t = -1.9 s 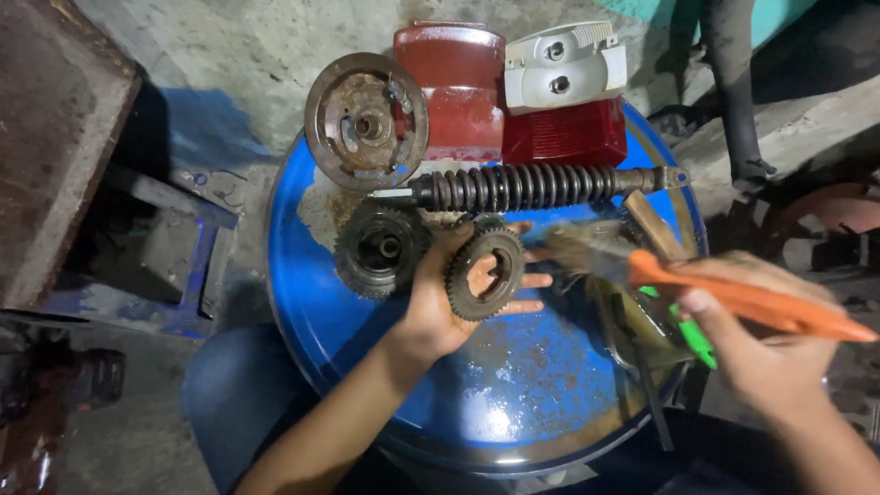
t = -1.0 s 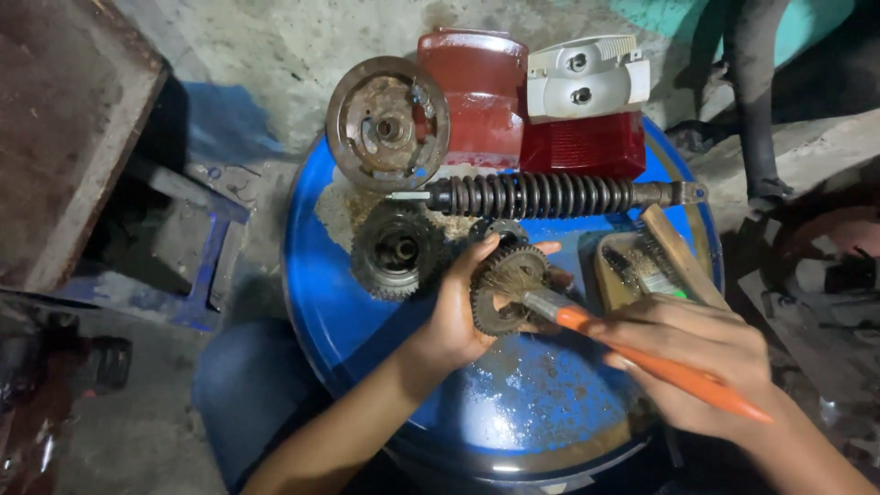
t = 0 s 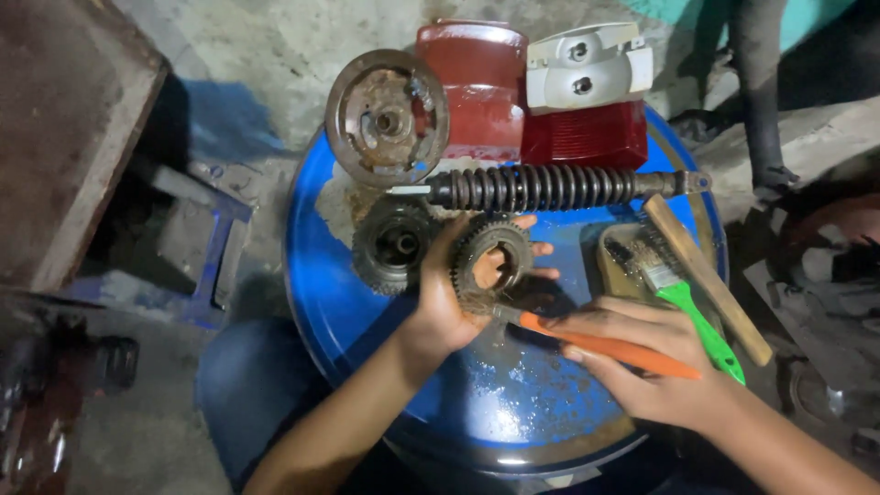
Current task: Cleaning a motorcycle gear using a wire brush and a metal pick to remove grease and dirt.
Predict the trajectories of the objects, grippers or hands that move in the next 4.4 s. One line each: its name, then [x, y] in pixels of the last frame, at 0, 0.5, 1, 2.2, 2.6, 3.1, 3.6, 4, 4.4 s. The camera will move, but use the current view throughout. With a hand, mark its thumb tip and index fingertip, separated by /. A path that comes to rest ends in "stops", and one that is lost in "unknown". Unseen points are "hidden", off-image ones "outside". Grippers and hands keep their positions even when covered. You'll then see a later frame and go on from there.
fine-toothed metal ring gear: [491, 265] [498, 278] [488, 276] [493, 274] [500, 278] [511, 284] [504, 274] [493, 272] [499, 275]
orange-handled paintbrush: [575, 334] [602, 304] [655, 301] [689, 303] [633, 297] [592, 327] [569, 353] [678, 304] [730, 246]
left hand: [461, 217]/[536, 221] [466, 224]/[549, 230] [461, 221]/[532, 229] [469, 229]/[540, 226] [476, 232]/[548, 230] [488, 231]/[556, 243] [473, 223]/[552, 234] [464, 221]/[535, 221] [475, 226]/[546, 225]
right hand: [568, 352]/[556, 325] [592, 321]/[582, 293] [646, 315]/[634, 310] [688, 324]/[684, 298] [621, 316]/[613, 283] [585, 347]/[572, 311] [554, 369]/[541, 337] [664, 314]/[654, 297] [723, 232]/[708, 255]

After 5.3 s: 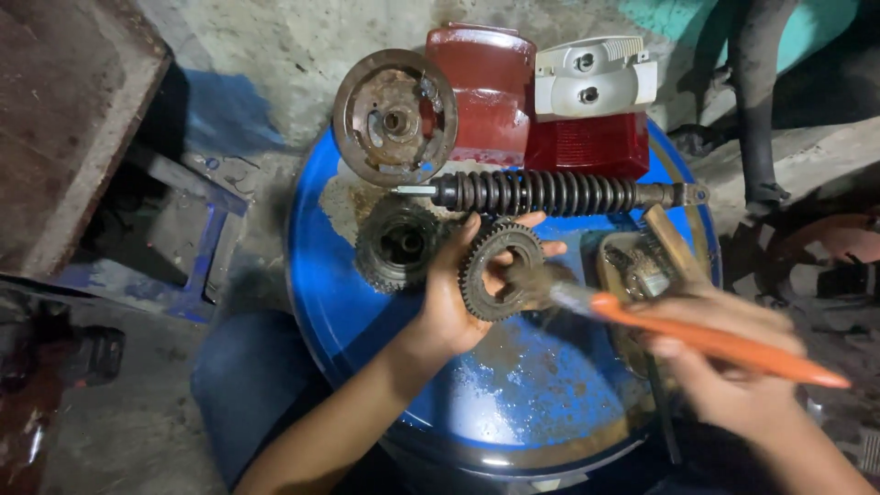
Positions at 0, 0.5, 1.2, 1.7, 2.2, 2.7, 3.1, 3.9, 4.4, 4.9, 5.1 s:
fine-toothed metal ring gear: [502, 271] [510, 276] [502, 264] [492, 267] [491, 263] [496, 266] [492, 260] [487, 259] [497, 256] [539, 240] [546, 231]
orange-handled paintbrush: [663, 325] [617, 315] [594, 319] [647, 307] [592, 359] [593, 344] [596, 349] [590, 332] [690, 306] [675, 320] [678, 320]
left hand: [472, 219]/[541, 219] [483, 224]/[553, 229] [460, 218]/[537, 208] [457, 216]/[531, 206] [463, 223]/[526, 204] [478, 231]/[536, 210] [469, 223]/[526, 203] [470, 230]/[512, 203] [512, 230]/[524, 219] [568, 268]/[561, 205] [569, 261]/[577, 195]
right hand: [655, 341]/[641, 315] [609, 329]/[597, 299] [590, 335]/[575, 304] [647, 322]/[637, 291] [583, 373]/[566, 343] [586, 360]/[571, 332] [587, 368]/[568, 341] [577, 355]/[569, 318] [677, 313]/[666, 296] [666, 329]/[653, 306] [677, 336]/[663, 324]

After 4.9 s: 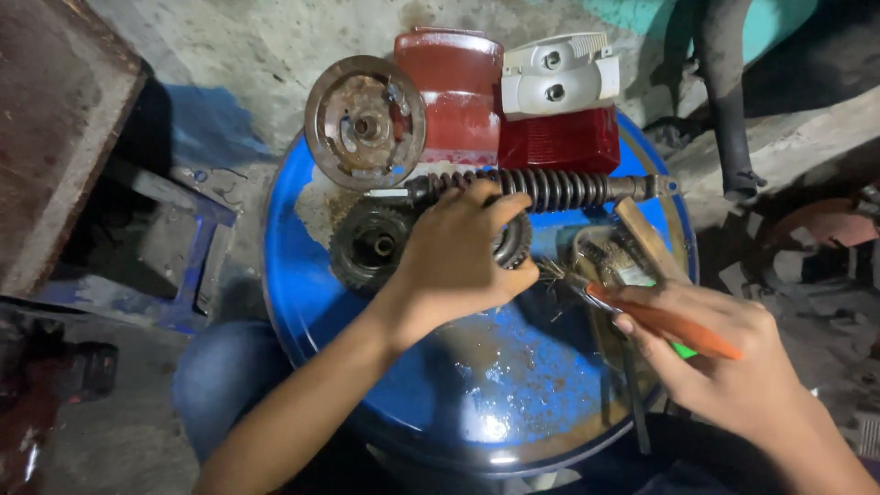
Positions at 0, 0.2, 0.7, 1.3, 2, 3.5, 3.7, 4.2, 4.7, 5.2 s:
fine-toothed metal ring gear: [503, 238] [513, 229] [486, 239] [475, 251] [472, 295] [485, 251] [493, 261] [472, 249] [459, 254] [479, 245]
orange-handled paintbrush: [635, 311] [650, 316] [652, 315] [647, 273] [682, 275] [589, 295] [562, 302] [593, 301] [655, 305] [695, 250]
left hand: [531, 264]/[525, 202] [537, 258]/[541, 192] [510, 269]/[517, 209] [500, 279]/[509, 219] [485, 335]/[520, 278] [466, 202]/[527, 204] [472, 200]/[536, 217] [432, 183]/[509, 186] [492, 239]/[503, 238] [513, 265]/[491, 256]
right hand: [626, 320]/[614, 299] [640, 327]/[628, 316] [652, 334]/[641, 323] [635, 278]/[626, 285] [667, 273]/[655, 275] [586, 299]/[576, 282] [566, 311]/[555, 295] [607, 315]/[594, 307] [662, 295]/[645, 291] [677, 269]/[655, 275]

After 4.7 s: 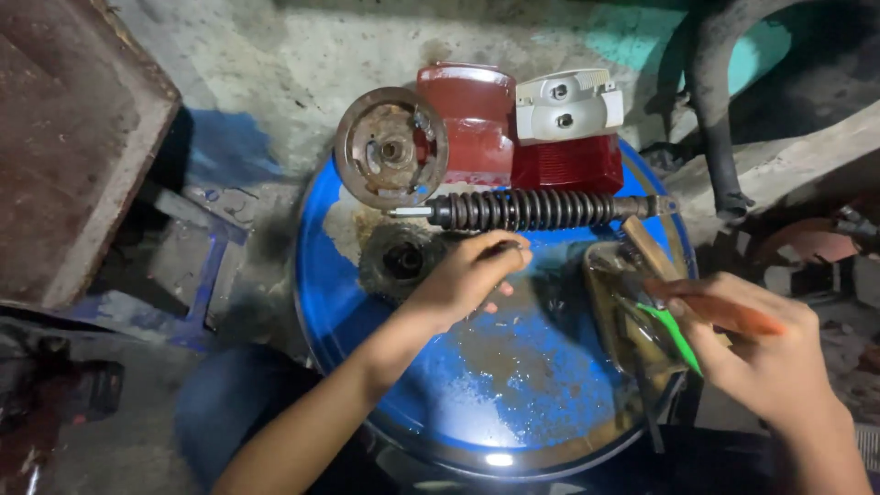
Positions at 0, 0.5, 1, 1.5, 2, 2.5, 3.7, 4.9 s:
fine-toothed metal ring gear: [492, 268] [518, 256] [504, 303] [496, 312] [492, 329] [498, 338] [489, 257] [492, 265]
orange-handled paintbrush: [694, 302] [693, 277] [637, 271] [623, 252] [620, 274] stops
small metal gear: [502, 252] [502, 252] [502, 252] [502, 252] [500, 254] [536, 257] [596, 257] [494, 261]
left hand: [525, 254]/[531, 254] [546, 277]/[525, 269] [535, 324]/[523, 274] [524, 332]/[515, 287] [528, 353]/[501, 320] [515, 348]/[508, 324] [524, 306]/[515, 256] [459, 253]/[482, 245]
right hand: [681, 304]/[665, 301] [688, 283]/[668, 289] [629, 279]/[647, 290] [613, 260]/[634, 246] [541, 276]/[482, 237] [547, 286]/[531, 245] [588, 291]/[592, 247] [504, 283]/[487, 239]

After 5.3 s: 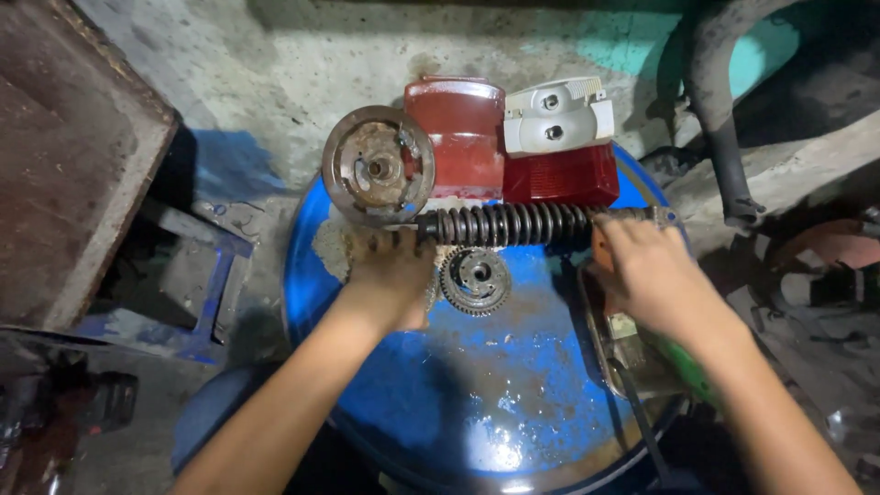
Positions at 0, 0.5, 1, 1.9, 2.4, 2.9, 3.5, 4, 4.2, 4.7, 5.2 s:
dark coarse-toothed ring gear: [390, 272] [392, 275] [393, 276] [396, 273] [396, 270] [395, 269] [389, 264] [403, 239] [417, 239] [472, 272] [462, 265]
left hand: [423, 325]/[428, 246] [420, 319]/[401, 242] [418, 324]/[411, 244] [429, 324]/[412, 242] [422, 305]/[412, 241] [416, 295]/[413, 240] [387, 279]/[422, 227] [393, 265]/[426, 197] [425, 246]/[432, 183] [401, 231]/[477, 215] [383, 226]/[465, 207]
right hand: [602, 285]/[601, 224] [621, 279]/[624, 220] [617, 287]/[618, 233] [616, 295]/[613, 244] [616, 292]/[619, 241] [621, 291]/[623, 240] [626, 293]/[625, 238] [627, 292]/[625, 236] [626, 290]/[629, 240] [619, 289]/[624, 250] [637, 293]/[641, 276]

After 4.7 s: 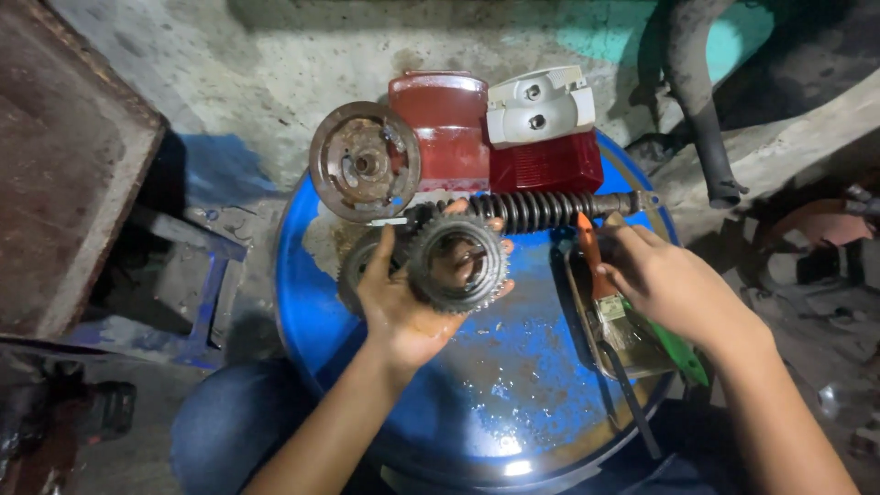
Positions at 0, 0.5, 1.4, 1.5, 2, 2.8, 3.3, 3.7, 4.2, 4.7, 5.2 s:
dark coarse-toothed ring gear: [458, 263] [444, 254] [432, 234] [434, 234] [437, 233] [446, 221] [446, 236] [471, 245] [460, 256] [452, 261] [460, 270]
thin black wire brush: [619, 374] [619, 374] [626, 350] [626, 343] [651, 336] [638, 305] [615, 311] [615, 293] [552, 297] [553, 281] [525, 312]
left hand: [386, 226]/[461, 207] [365, 219]/[446, 197] [353, 209]/[447, 179] [358, 208]/[452, 188] [361, 202]/[445, 179] [378, 185]/[458, 171] [374, 200]/[450, 182] [421, 200]/[487, 186] [404, 214]/[477, 201] [398, 232]/[476, 209] [424, 240]/[490, 224]
right hand: [605, 274]/[608, 235] [623, 277]/[626, 261] [654, 397]/[650, 375] [673, 382]/[646, 340] [678, 366]/[658, 348] [674, 347]/[657, 323] [637, 363]/[621, 306] [666, 342]/[640, 304] [627, 317]/[562, 287] [608, 292]/[561, 270] [582, 322]/[534, 298]

